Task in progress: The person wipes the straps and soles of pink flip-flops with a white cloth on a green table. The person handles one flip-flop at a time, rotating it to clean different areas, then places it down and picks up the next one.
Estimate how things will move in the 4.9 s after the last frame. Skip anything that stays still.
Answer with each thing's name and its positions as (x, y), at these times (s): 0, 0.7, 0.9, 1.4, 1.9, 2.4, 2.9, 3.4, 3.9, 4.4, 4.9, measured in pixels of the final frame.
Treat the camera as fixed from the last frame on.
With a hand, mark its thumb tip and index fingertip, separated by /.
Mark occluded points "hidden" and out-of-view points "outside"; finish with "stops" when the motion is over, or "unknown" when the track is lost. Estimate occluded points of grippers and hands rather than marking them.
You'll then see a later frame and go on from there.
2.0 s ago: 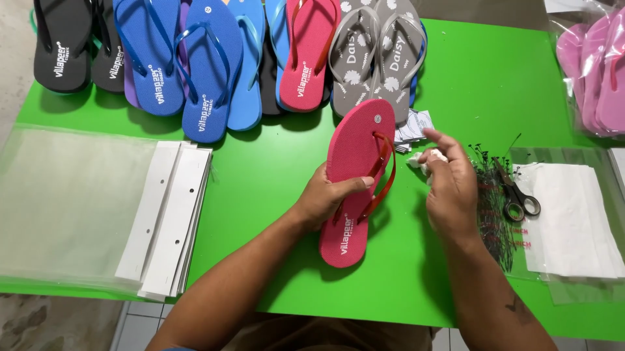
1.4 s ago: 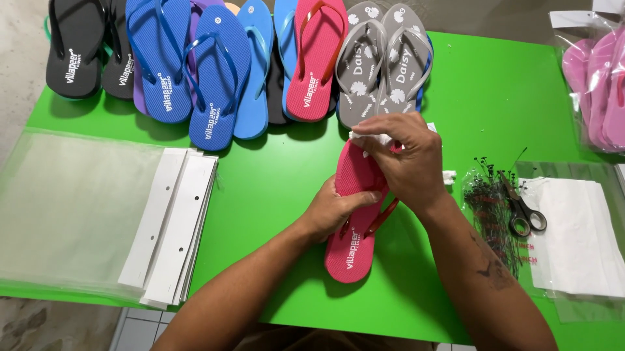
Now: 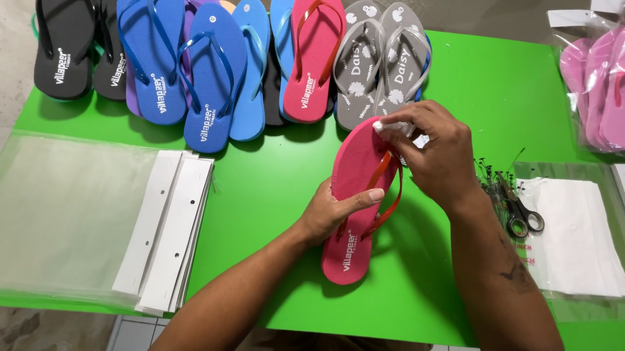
pink flip-flop with red strap: (359, 199) (361, 203) (358, 203) (358, 202) (355, 202) (358, 202) (353, 192) (349, 186) (340, 179) (348, 184) (349, 181)
small crumpled white cloth: (393, 128) (365, 160) (374, 150) (413, 125) (358, 178) (389, 140) (407, 126) (369, 151) (363, 154) (379, 135) (390, 149)
left hand: (380, 195)/(374, 188) (390, 207)/(382, 185) (368, 191)/(371, 191) (368, 200)/(375, 194) (367, 204)/(372, 188) (376, 212)/(372, 197) (377, 194)/(367, 185) (375, 194)/(362, 186) (346, 183)/(342, 174) (359, 192)/(357, 183) (363, 188)/(361, 181)
right hand: (381, 130)/(383, 120) (353, 164)/(353, 150) (364, 154)/(367, 142) (401, 130)/(407, 118) (361, 183)/(353, 177) (380, 144)/(384, 133) (400, 130)/(407, 118) (367, 147)/(374, 136) (351, 153)/(355, 142) (370, 133)/(375, 123) (380, 148)/(387, 138)

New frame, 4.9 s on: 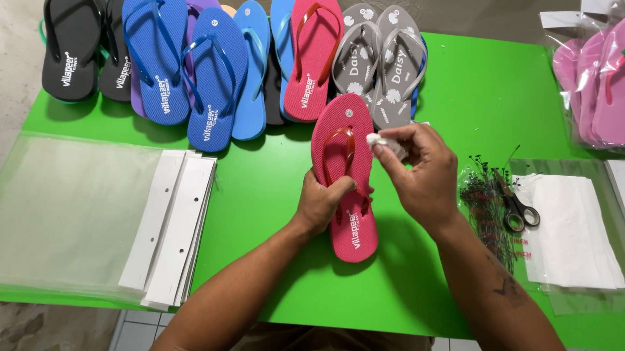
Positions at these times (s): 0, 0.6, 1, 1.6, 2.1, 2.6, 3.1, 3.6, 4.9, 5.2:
pink flip-flop with red strap: (347, 177) (359, 190) (352, 184) (364, 194) (355, 185) (358, 186) (354, 183) (354, 181) (369, 174) (377, 178)
small crumpled white cloth: (387, 145) (397, 165) (390, 179) (415, 162) (375, 181) (376, 179) (371, 185) (372, 185) (401, 172) (398, 171)
left hand: (361, 184)/(359, 177) (369, 199)/(370, 194) (361, 189)/(358, 183) (377, 205)/(378, 198) (329, 156)/(368, 151) (337, 156)/(378, 181) (331, 153)/(374, 174) (337, 161)/(367, 170) (381, 198)/(376, 175) (391, 205)/(390, 167)
right hand: (376, 145)/(384, 135) (391, 163)/(396, 155) (381, 182)/(386, 170) (409, 159)/(414, 151) (366, 183)/(372, 170) (370, 178)/(374, 166) (368, 180)/(371, 173) (369, 184)/(368, 171) (395, 178)/(405, 165) (391, 171)/(395, 159)

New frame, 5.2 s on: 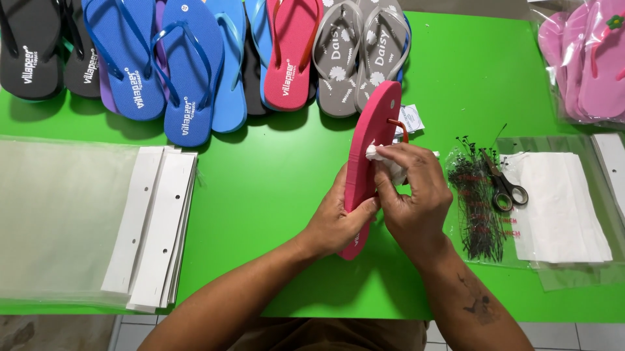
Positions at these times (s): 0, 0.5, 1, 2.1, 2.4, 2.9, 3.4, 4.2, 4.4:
pink flip-flop with red strap: (366, 170) (364, 170) (357, 165) (327, 137) (347, 140) (332, 127) (326, 120) (316, 121) (312, 119)
small crumpled white cloth: (387, 162) (379, 170) (409, 168) (356, 192) (366, 179) (343, 203) (335, 210) (346, 197) (342, 201)
left hand: (381, 197)/(379, 158) (374, 202)/(372, 156) (377, 195)/(365, 170) (313, 148)/(341, 134) (328, 151)/(351, 138) (310, 140)/(340, 135) (309, 139)/(335, 138) (319, 135)/(327, 129) (310, 134)/(320, 126)
right hand: (380, 162)/(382, 150) (369, 171)/(369, 158) (402, 171)/(406, 157) (348, 195)/(349, 182) (353, 176)/(359, 169) (333, 204)/(333, 195) (324, 214)/(323, 205) (335, 199)/(335, 189) (331, 205)/(330, 195)

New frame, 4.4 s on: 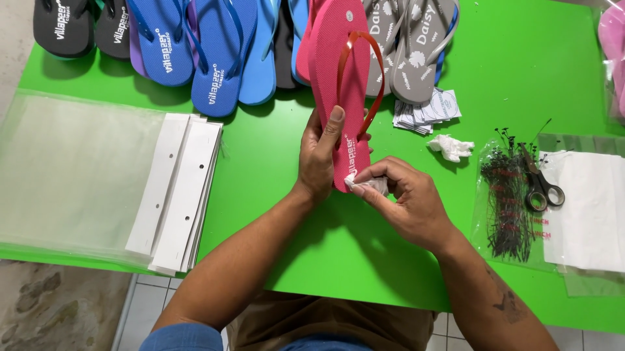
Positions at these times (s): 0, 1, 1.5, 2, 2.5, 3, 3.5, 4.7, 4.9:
pink flip-flop with red strap: (345, 93) (352, 103) (361, 104) (357, 103) (405, 148) (374, 117) (332, 93) (360, 132) (348, 119)
small crumpled white cloth: (367, 184) (365, 162) (370, 166) (415, 149) (462, 123) (401, 144) (380, 160) (390, 153) (378, 158)
left hand: (342, 109)/(352, 102) (344, 119)/(357, 105) (350, 125)/(360, 112) (373, 129)/(360, 120) (407, 181)/(399, 160) (381, 133)/(373, 129) (337, 106)/(331, 106) (375, 125)/(359, 115) (359, 111)/(342, 107)
right hand: (355, 187)/(355, 177) (375, 161)/(380, 151) (372, 166)/(370, 154) (423, 143)/(424, 138) (466, 113)/(473, 112) (400, 143)/(405, 140) (380, 158)/(382, 152) (390, 151)/(397, 147) (378, 159)/(382, 154)

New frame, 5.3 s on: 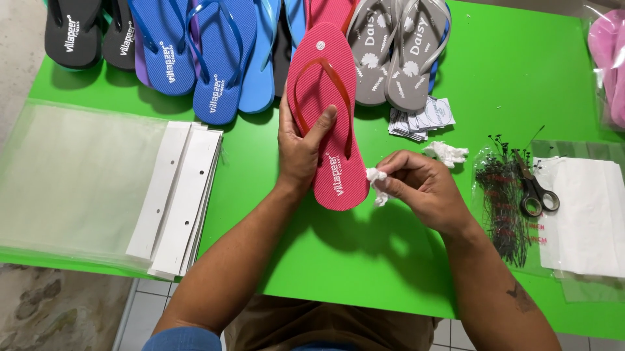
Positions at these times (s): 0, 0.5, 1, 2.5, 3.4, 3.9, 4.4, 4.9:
pink flip-flop with red strap: (327, 116) (327, 115) (383, 189) (319, 114) (340, 159) (317, 199) (310, 188) (293, 194)
small crumpled white cloth: (377, 183) (380, 176) (440, 127) (365, 179) (376, 194) (366, 211) (364, 206) (343, 225)
left hand: (335, 108)/(295, 77) (330, 107)/(309, 89) (377, 190)/(396, 148) (322, 103)/(300, 82) (326, 116)/(312, 94) (254, 93)/(255, 77) (289, 91)/(269, 74) (312, 103)/(288, 72)
right hand: (378, 182)/(379, 175) (379, 176)/(381, 169) (445, 134)/(445, 139) (363, 181)/(366, 172) (343, 180)/(350, 191) (333, 203)/(342, 217) (335, 201)/(328, 182) (320, 234)/(308, 195)

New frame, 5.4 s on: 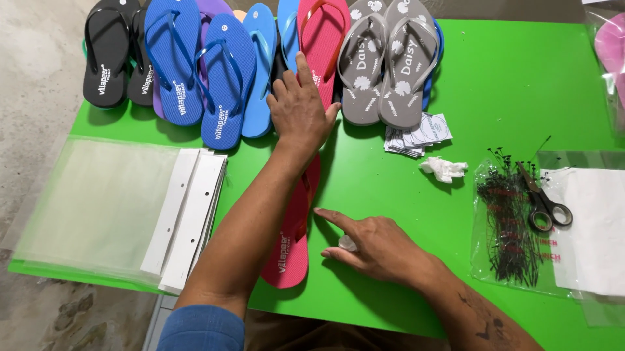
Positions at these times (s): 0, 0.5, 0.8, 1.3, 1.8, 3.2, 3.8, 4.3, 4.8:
pink flip-flop with red strap: (321, 51) (316, 59) (409, 128) (364, 166) (358, 162) (363, 172) (365, 175) (357, 178) (338, 165)
small crumpled white cloth: (348, 243) (379, 198) (413, 189) (399, 201) (397, 197) (429, 126) hidden hidden hidden
left hand: (342, 106)/(297, 55) (345, 105)/(296, 56) (410, 195)/(381, 136) (362, 122)/(363, 113) (370, 128)/(360, 123) (365, 149)/(365, 117) (377, 160)/(374, 133) (372, 151)/(381, 130) (333, 135)/(353, 132)
right hand: (323, 255)/(315, 211) (356, 194)/(353, 185) (409, 151)/(400, 158) (361, 190)/(372, 199) (361, 184)/(371, 194) (405, 117)/(402, 136) (388, 112)/(405, 140) (398, 104)/(394, 167) (383, 120)/(370, 181)

